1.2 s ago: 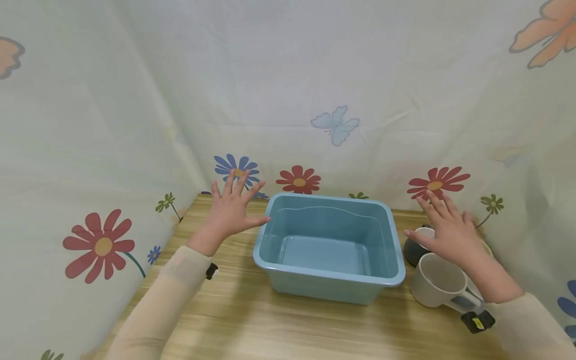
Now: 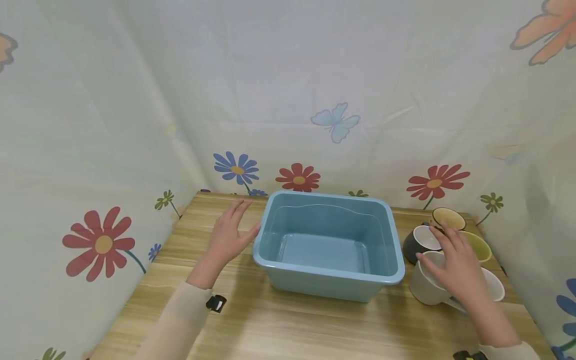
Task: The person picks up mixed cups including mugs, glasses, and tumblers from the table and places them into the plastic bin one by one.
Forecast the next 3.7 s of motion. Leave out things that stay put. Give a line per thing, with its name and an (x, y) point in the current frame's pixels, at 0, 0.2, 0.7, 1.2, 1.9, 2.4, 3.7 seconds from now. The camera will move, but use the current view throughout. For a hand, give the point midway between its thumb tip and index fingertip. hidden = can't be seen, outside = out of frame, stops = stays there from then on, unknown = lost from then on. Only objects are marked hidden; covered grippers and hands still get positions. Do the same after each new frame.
left hand: (251, 213) (251, 217) (252, 229) (254, 233) (256, 236) stops
right hand: (414, 239) (414, 245) (413, 258) (413, 264) (423, 277) (440, 285) (453, 266)

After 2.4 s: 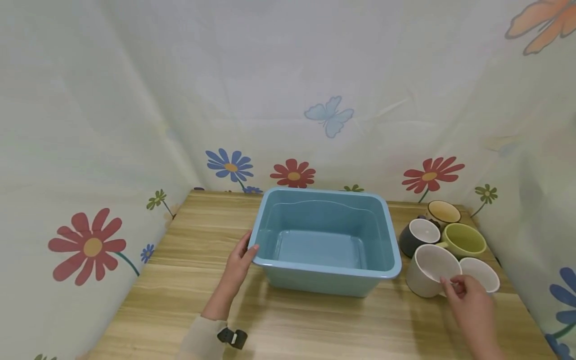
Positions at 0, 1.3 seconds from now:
right hand: (437, 279) (449, 259)

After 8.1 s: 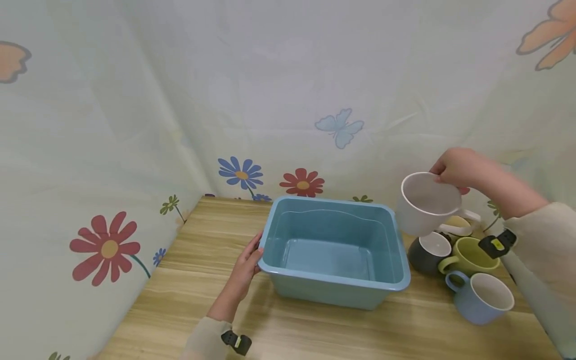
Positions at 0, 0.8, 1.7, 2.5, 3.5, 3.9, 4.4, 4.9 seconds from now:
white mug: (427, 204) (366, 209) (330, 219) (314, 231) (304, 235) (302, 237) stops
right hand: (423, 181) (364, 186) (326, 199) (318, 213) (312, 221) (310, 221) stops

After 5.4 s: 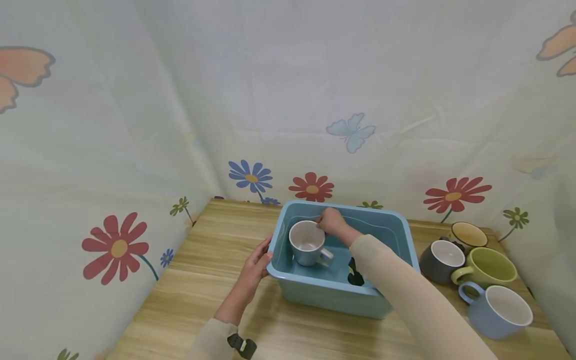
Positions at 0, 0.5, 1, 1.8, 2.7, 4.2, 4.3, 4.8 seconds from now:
right hand: (312, 225) (311, 225) (315, 227) (321, 216) (339, 204) (392, 231) (395, 234) (411, 241)

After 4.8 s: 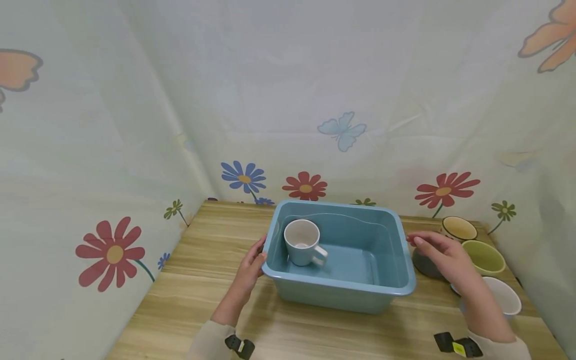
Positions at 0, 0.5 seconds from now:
right hand: (402, 237) (430, 248)

